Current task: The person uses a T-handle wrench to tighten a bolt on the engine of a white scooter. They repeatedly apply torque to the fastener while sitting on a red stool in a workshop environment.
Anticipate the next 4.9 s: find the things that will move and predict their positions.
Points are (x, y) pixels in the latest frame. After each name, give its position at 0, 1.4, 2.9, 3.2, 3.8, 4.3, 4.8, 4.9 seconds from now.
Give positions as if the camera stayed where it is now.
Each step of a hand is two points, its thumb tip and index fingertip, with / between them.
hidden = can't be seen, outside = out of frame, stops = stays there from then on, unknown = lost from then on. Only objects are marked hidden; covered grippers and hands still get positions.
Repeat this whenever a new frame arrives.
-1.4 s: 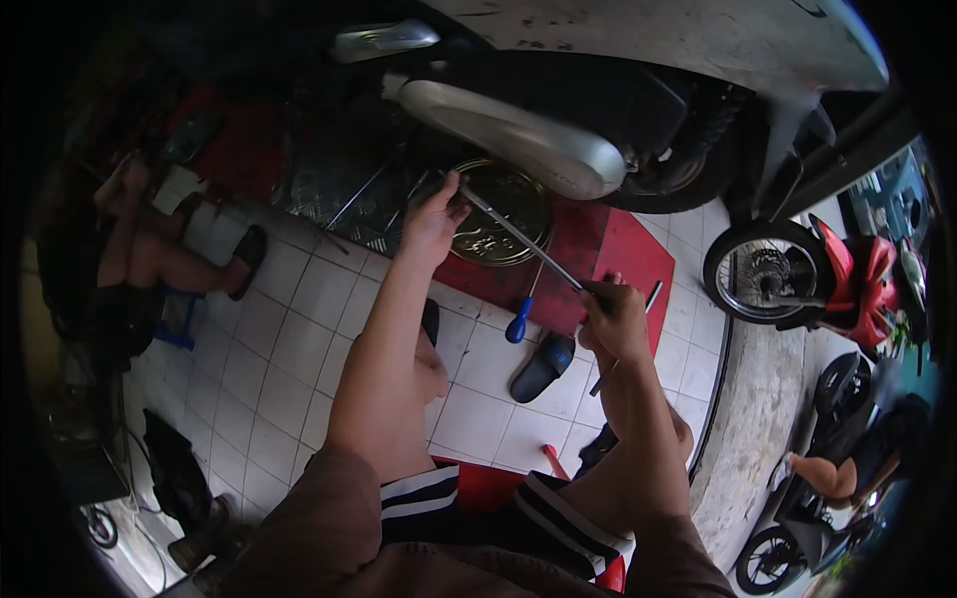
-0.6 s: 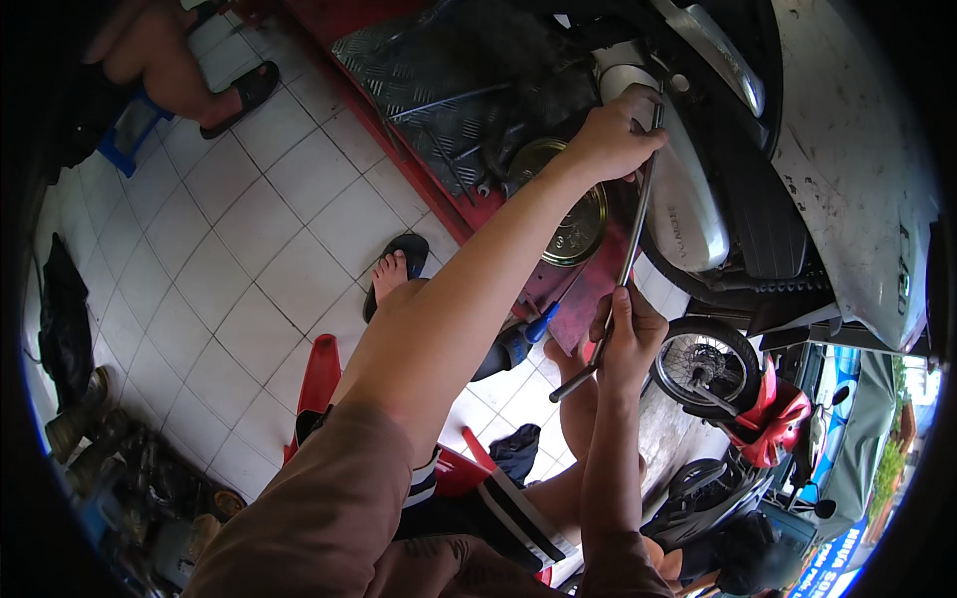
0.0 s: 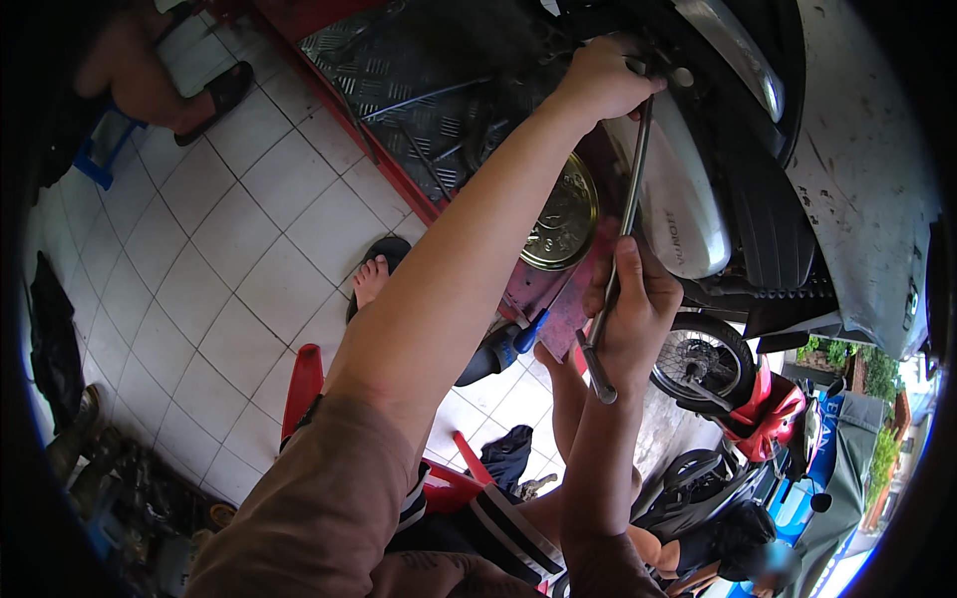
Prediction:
metal T-handle wrench: (630, 217) (505, 145) (544, 109) (518, 105) (555, 95) (565, 63) (564, 68) (538, 71)
left hand: (666, 84)/(655, 60) (425, 115)/(443, 162) (538, 173)/(526, 137) (528, 141)/(481, 119) (532, 234)/(472, 133) (523, 214)/(459, 126) (578, 210)/(492, 85) (573, 234)/(518, 145)
right hand: (627, 237)/(604, 229) (505, 101)/(473, 124) (598, 53)/(582, 63) (578, 64)/(554, 67) (607, 52)/(578, 53) (600, 48)/(571, 50) (584, 42)/(560, 46) (603, 36)/(574, 42)

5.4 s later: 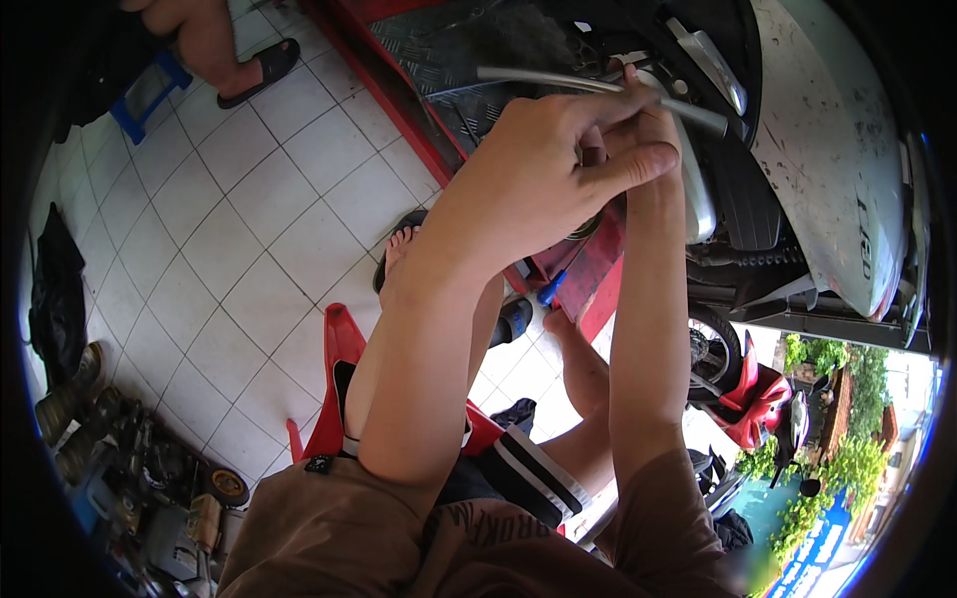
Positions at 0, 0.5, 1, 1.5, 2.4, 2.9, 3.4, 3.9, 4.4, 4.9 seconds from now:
metal T-handle wrench: (610, 87) (594, 85) (586, 88) (584, 116) (583, 149) (624, 326) (656, 326) (653, 322) (632, 313) (606, 318)
left hand: (675, 159)/(651, 97) (611, 86)/(578, 98) (589, 95)/(585, 88) (578, 121)/(579, 114) (587, 166)/(580, 152) (630, 326)/(627, 312) (553, 231)/(568, 231) (534, 216)/(542, 212) (538, 228)/(553, 230) (560, 215)/(566, 215)
right hand: (627, 67)/(612, 66) (618, 64)/(604, 61) (611, 75)/(598, 79) (607, 91)/(595, 103) (603, 109)/(589, 125) (621, 312)/(615, 309) (658, 321)/(662, 322) (651, 324)/(645, 318) (624, 336)/(612, 335) (604, 348)/(595, 350)

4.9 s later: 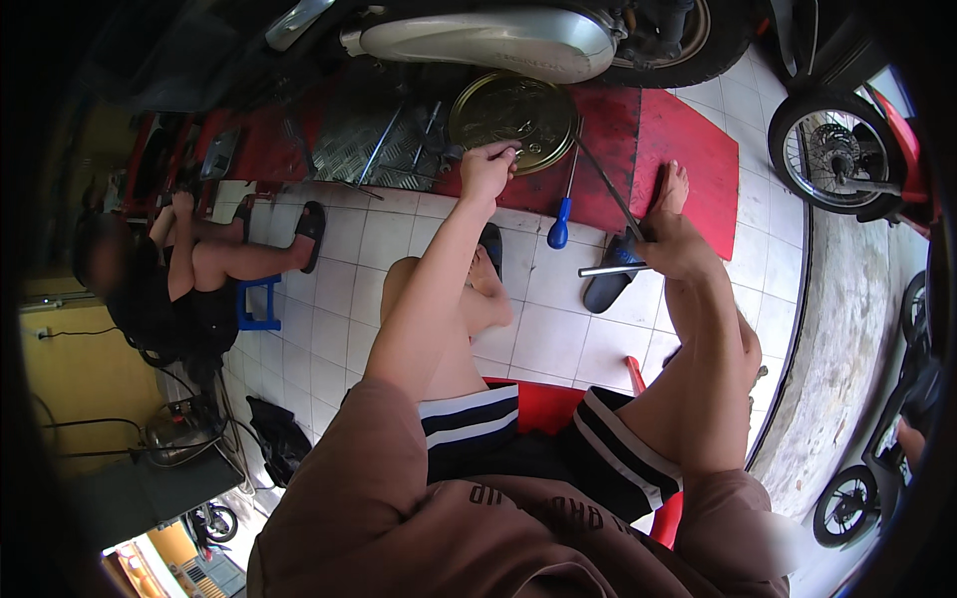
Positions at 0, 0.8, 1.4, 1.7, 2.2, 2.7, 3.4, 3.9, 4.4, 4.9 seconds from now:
metal T-handle wrench: (622, 206) (601, 187) (593, 185) (584, 184) (539, 168) (545, 163) (481, 141) (472, 130) (444, 127) (352, 125)
small metal bolt: (513, 152) (487, 128) (490, 127) (485, 117) (435, 65) (471, 28) (404, 11) (399, 3) hidden hidden
left hand: (510, 152)/(519, 144) (487, 129)/(491, 124) (492, 127)/(501, 124) (485, 116)/(495, 115) (453, 79)/(439, 71) (485, 52)/(473, 40) (441, 38)/(424, 15) (442, 31)/(420, 7) (396, 23)/(420, 11) (338, 199)/(383, 224)
right hand: (640, 243)/(643, 249) (657, 240)/(655, 234) (650, 237)/(649, 240) (635, 236)/(636, 237) (588, 233)/(592, 237) (578, 239)/(578, 240) (486, 205)/(493, 224) (472, 195)/(473, 218) (413, 172)/(416, 194) (346, 111)/(347, 113)

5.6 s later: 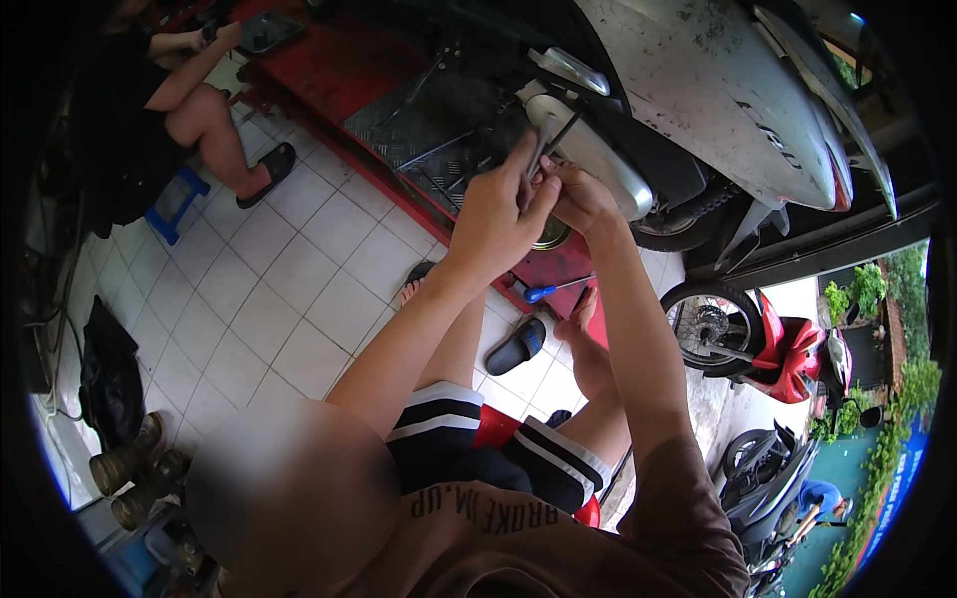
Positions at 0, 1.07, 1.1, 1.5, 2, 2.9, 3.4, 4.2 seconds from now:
metal T-handle wrench: (543, 152) (528, 143) (530, 143) (539, 155) (521, 151) (522, 159) (530, 156) (535, 169)
left hand: (550, 181)/(538, 147) (535, 173)/(500, 121) (540, 177)/(509, 119) (508, 197)/(491, 220) (508, 173)/(516, 193) (508, 188)/(506, 176) (503, 197)/(481, 190) (526, 187)/(496, 182)
right hand: (543, 157)/(531, 158) (547, 133)/(540, 134) (549, 134)/(541, 134) (549, 151)/(541, 147) (524, 151)/(519, 143) (513, 166)/(501, 172) (534, 149)/(524, 159) (551, 147)/(540, 152)

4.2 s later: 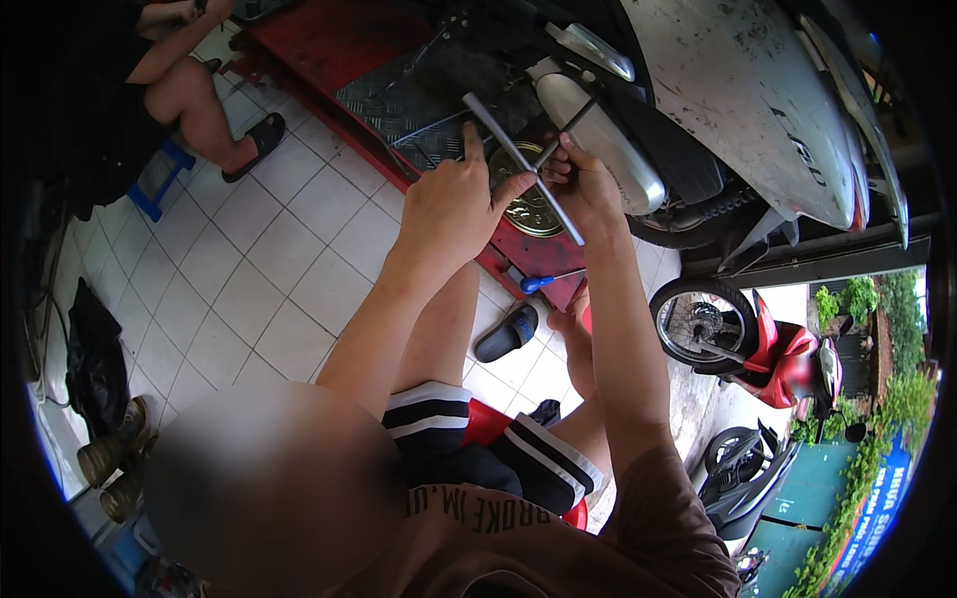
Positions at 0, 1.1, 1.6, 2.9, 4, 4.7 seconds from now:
metal T-handle wrench: (544, 155) (541, 141) (536, 142) (543, 155) (540, 268) (594, 287)
left hand: (537, 178)/(501, 168) (537, 169)/(552, 146) (501, 129)/(497, 144) (520, 162)/(510, 130) (560, 371)/(572, 345) (524, 281)/(516, 258)
right hand: (564, 132)/(551, 136) (548, 133)/(535, 139) (539, 132)/(529, 142) (557, 136)/(545, 143) (545, 297)/(536, 310) (601, 308)/(601, 311)

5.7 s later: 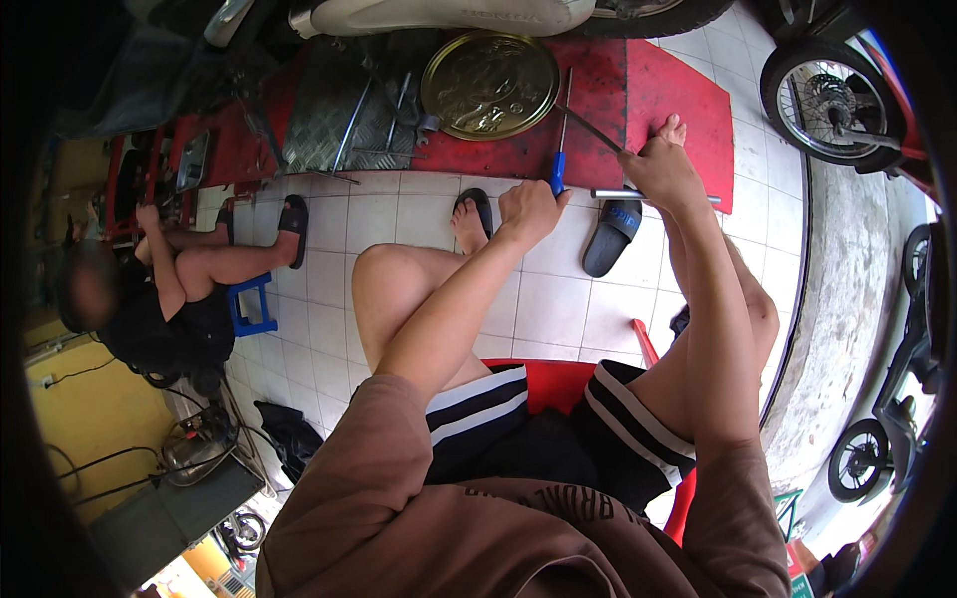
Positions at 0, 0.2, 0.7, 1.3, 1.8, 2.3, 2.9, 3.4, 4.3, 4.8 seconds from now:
metal T-handle wrench: (612, 145) (615, 126) (605, 152) (607, 161) (607, 168) (653, 136) (620, 136) (606, 128) (590, 140) (585, 137)
blue-handled screwdriver: (561, 157) (560, 152) (563, 153) (563, 153) (565, 152) (560, 147) (553, 141) (550, 131) (556, 137) (555, 149)
left hand: (570, 195)/(543, 206) (569, 189)/(540, 202) (567, 196)/(543, 203) (569, 197)/(543, 206) (569, 196)/(544, 205) (598, 184)/(583, 185) (618, 215)/(595, 184) (609, 201)/(581, 181) (594, 143)/(587, 144) (584, 146)/(586, 179)
right hand: (629, 158)/(647, 158) (626, 147)/(645, 157) (632, 169)/(638, 164) (640, 184)/(636, 183) (642, 185)/(643, 192) (658, 161)/(686, 175) (628, 153)/(653, 129) (626, 141)/(653, 118) (607, 146)/(611, 126) (606, 164)/(594, 166)

